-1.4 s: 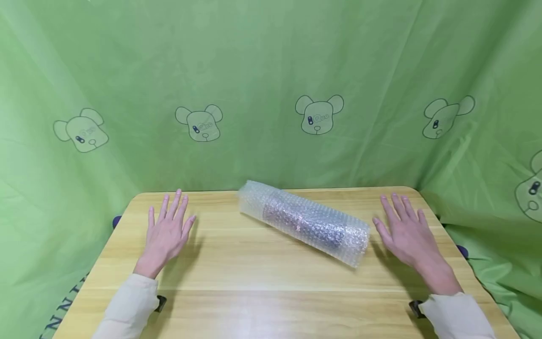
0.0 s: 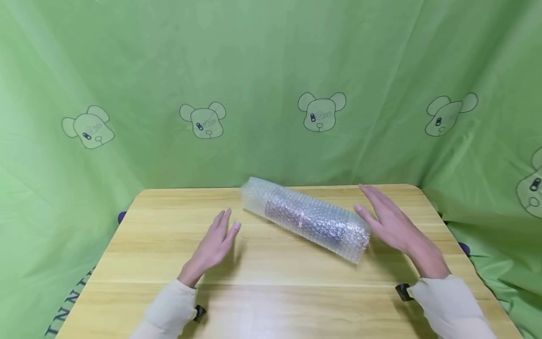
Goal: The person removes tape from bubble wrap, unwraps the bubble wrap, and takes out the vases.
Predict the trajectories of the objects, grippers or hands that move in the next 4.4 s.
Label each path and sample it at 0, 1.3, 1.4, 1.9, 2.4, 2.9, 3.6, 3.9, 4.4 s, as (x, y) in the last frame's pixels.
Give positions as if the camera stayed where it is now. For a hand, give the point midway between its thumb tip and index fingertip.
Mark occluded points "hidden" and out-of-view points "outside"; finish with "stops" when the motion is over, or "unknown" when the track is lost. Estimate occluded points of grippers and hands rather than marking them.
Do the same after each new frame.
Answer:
clear bubble wrap sheet: (306, 219) (306, 219) (306, 219) (306, 219) (306, 220) (305, 221) (296, 229) (294, 231) (290, 232)
ribbed tinted glass vase: (308, 219) (308, 219) (308, 219) (308, 219) (308, 220) (306, 221) (295, 229) (291, 231) (288, 231)
small piece of clear tape: (301, 221) (301, 221) (301, 221) (301, 221) (301, 222) (299, 224) (284, 226) (281, 224) (278, 222)
left hand: (247, 214) (278, 218) (281, 217) (292, 212) (292, 213) (293, 212) (284, 211) stops
right hand: (369, 195) (346, 202) (345, 203) (344, 202) (343, 206) (343, 209) (329, 222) (326, 228) (320, 234)

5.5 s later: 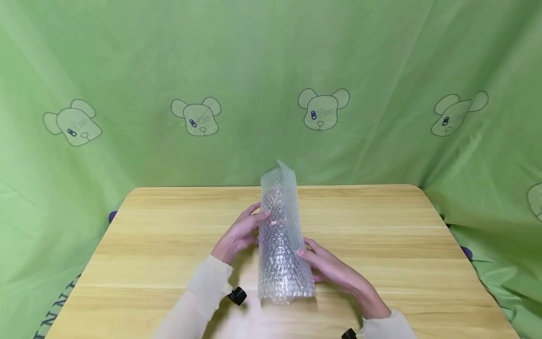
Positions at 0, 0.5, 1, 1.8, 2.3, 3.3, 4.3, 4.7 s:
small piece of clear tape: (275, 222) (275, 222) (275, 223) (279, 223) (279, 223) (274, 224) (283, 223) (294, 224)
left hand: (279, 206) (278, 208) (276, 214) (283, 223) stops
right hand: (311, 241) (313, 241) (314, 240) (312, 216) (292, 220) (287, 227) (297, 224) (307, 224)

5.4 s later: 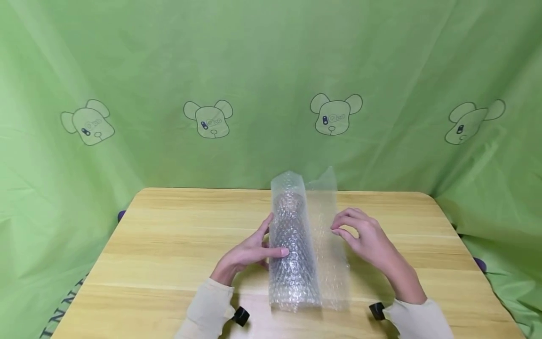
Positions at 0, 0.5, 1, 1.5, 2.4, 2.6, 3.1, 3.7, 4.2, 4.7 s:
small piece of clear tape: (332, 230) (351, 236) (359, 242) (359, 243) hidden hidden hidden (361, 248) stops
left hand: (291, 230) (291, 230) (291, 230) (291, 231) (292, 231) (292, 230) (291, 231) (289, 231) (289, 231) (301, 240)
right hand: (346, 229) (366, 235) (373, 242) (372, 241) (357, 223) (345, 235) (338, 249) (338, 258) stops

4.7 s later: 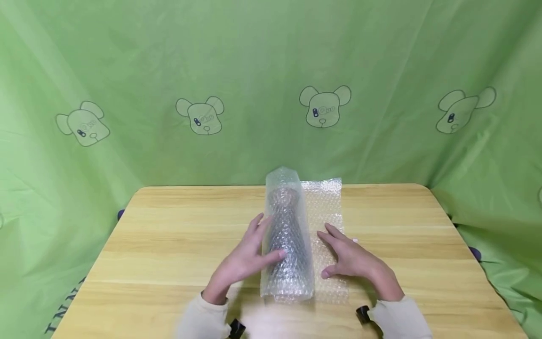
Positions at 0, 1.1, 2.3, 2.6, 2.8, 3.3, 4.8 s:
clear bubble wrap sheet: (304, 237) (303, 235) (290, 237) (285, 237) (283, 238) (270, 238) (265, 239)
left hand: (292, 232) (301, 242) (250, 251) (242, 254) (238, 254) (208, 234) (233, 248)

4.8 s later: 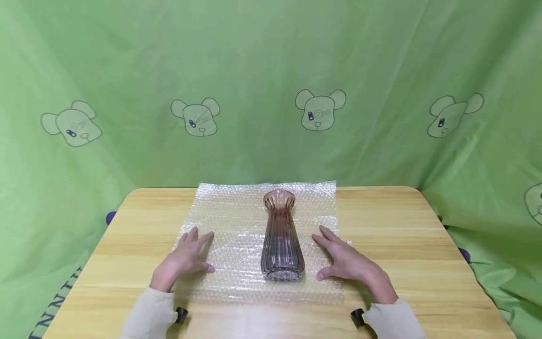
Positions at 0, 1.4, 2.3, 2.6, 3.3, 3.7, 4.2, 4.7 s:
clear bubble wrap sheet: (260, 241) (258, 240) (258, 240) (258, 240) (260, 241) (263, 242) (266, 245) (268, 250)
ribbed tinted glass vase: (281, 236) (281, 236) (281, 236) (281, 236) (268, 228) (256, 215) (247, 203) (247, 188)
small piece of clear tape: (349, 242) (349, 242) (349, 242) (349, 242) (352, 242) (355, 244) (358, 247) (362, 249)
left hand: (227, 250) (275, 217) (298, 218) (294, 217) (280, 208) (268, 198) (259, 185) (257, 169)

